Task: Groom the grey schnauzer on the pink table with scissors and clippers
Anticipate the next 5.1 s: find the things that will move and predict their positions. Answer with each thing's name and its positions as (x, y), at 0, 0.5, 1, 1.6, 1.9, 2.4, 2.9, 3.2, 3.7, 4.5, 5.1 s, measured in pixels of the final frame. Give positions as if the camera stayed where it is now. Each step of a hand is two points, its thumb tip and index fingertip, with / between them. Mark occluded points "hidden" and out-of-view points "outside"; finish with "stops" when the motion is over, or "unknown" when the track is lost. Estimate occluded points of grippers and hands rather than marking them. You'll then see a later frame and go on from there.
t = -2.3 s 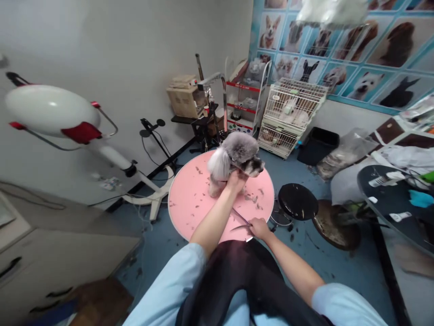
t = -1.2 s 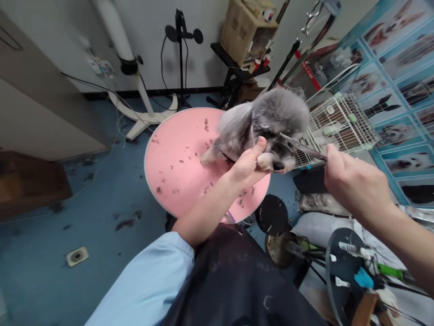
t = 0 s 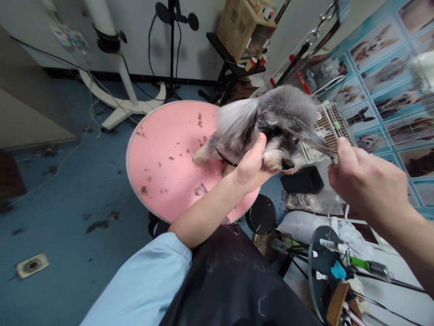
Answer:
left hand: (262, 131)/(290, 134) (277, 137)/(290, 140) (279, 135)/(293, 140) (273, 129)/(292, 135) (272, 132)/(292, 136) (275, 131)/(290, 143) (276, 134)/(291, 141) (276, 132)/(292, 138) (277, 135)/(294, 138) (276, 137)/(290, 147) (277, 134)/(292, 146)
right hand: (337, 160)/(339, 138) (337, 160)/(337, 141) (337, 154)/(336, 133) (338, 153)/(339, 131) (340, 155)/(342, 132) (342, 148)/(338, 132) (341, 143)/(336, 126) (341, 149)/(334, 131) (342, 152)/(337, 135) (342, 148)/(335, 132) (343, 146)/(338, 131)

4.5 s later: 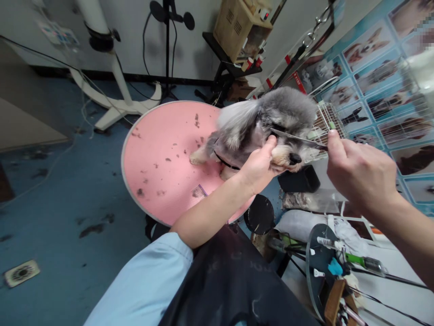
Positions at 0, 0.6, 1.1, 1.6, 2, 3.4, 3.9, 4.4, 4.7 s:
grooming scissors: (309, 142) (309, 140) (311, 135) (307, 137) (235, 204) (218, 239) (236, 207) (229, 201) (277, 169)
purple grooming comb: (204, 195) (204, 195) (204, 195) (204, 195) (204, 195) (232, 186) (271, 160) (228, 207) (252, 207)
grey schnauzer: (263, 129) (263, 129) (261, 131) (260, 133) (259, 134) (258, 140) (257, 137) (251, 138) (254, 133)
right hand: (338, 148)/(331, 132) (339, 146)/(333, 131) (345, 142)/(338, 123) (342, 138)/(328, 125) (237, 206)/(239, 207) (241, 212)/(234, 215) (254, 191)/(252, 178) (227, 200)/(222, 206) (268, 163)/(259, 161)

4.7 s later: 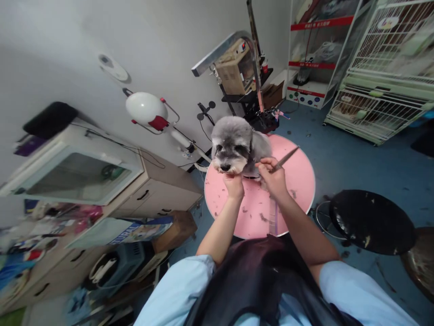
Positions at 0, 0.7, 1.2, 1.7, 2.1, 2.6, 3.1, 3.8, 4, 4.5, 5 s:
grooming scissors: (281, 162) (256, 169) (263, 147) (255, 160) (249, 165) (250, 157) (249, 152) (249, 156) (249, 155) (248, 149) (247, 151)
grey schnauzer: (239, 148) (241, 144) (240, 142) (240, 144) (238, 143) (236, 140) (235, 140) (233, 141) stops
left hand: (243, 167)/(235, 163) (245, 150)/(239, 155) (245, 161)/(238, 161) (242, 155)/(237, 161) (234, 150)/(231, 158) (235, 148)/(229, 158) (233, 148)/(227, 158) (228, 147)/(225, 157) stops
right hand: (259, 164)/(261, 163) (253, 177)/(251, 171) (245, 153)/(246, 162) (244, 175)/(244, 172) (257, 177)/(254, 173) (257, 165)/(255, 165) (257, 161)/(255, 160) stops

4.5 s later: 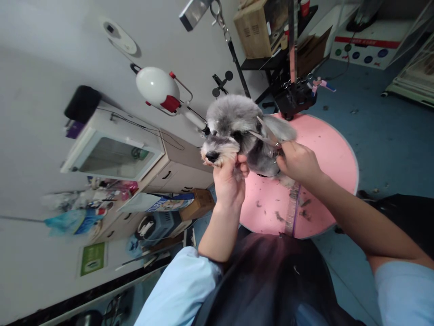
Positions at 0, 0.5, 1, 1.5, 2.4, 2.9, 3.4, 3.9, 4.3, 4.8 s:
grooming scissors: (269, 139) (267, 142) (265, 137) (268, 142) (265, 139) (266, 138) (260, 141) stops
right hand: (281, 155)/(279, 153) (281, 154)/(278, 153) (279, 151)/(277, 148) (280, 155)/(278, 153) (278, 152)/(276, 150) (278, 152)/(277, 149) (276, 152)/(275, 152) (276, 146)/(274, 147) stops

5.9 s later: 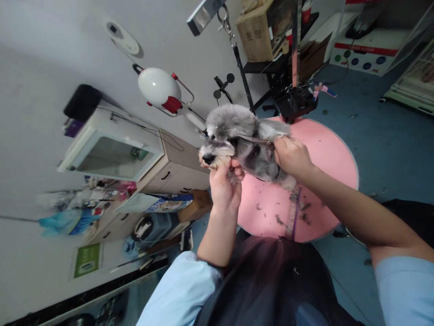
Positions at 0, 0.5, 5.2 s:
grooming scissors: (258, 140) (281, 197) (315, 156)
left hand: (232, 149)/(227, 162) (237, 169)/(234, 165) unknown
right hand: (277, 147)/(272, 148) (285, 190)/(286, 196) (283, 162)/(277, 170)

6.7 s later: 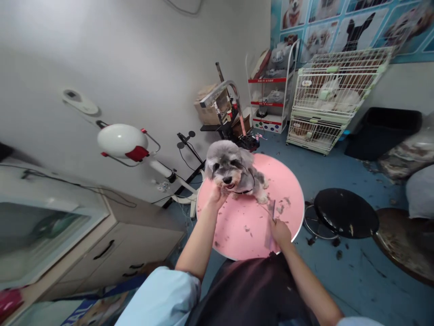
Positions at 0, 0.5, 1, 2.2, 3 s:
grooming scissors: (270, 214) (263, 160) hidden (226, 205) (224, 201)
purple grooming comb: (271, 225) (277, 236) stops
grey schnauzer: (232, 169) (231, 170) (237, 171) (239, 174) (242, 172)
left hand: (228, 177)/(226, 174) (202, 172)/(202, 174) (234, 158)/(234, 161) (227, 158)/(227, 160) (227, 158)/(227, 160)
right hand: (268, 214)/(267, 218) (246, 167)/(245, 171) unknown

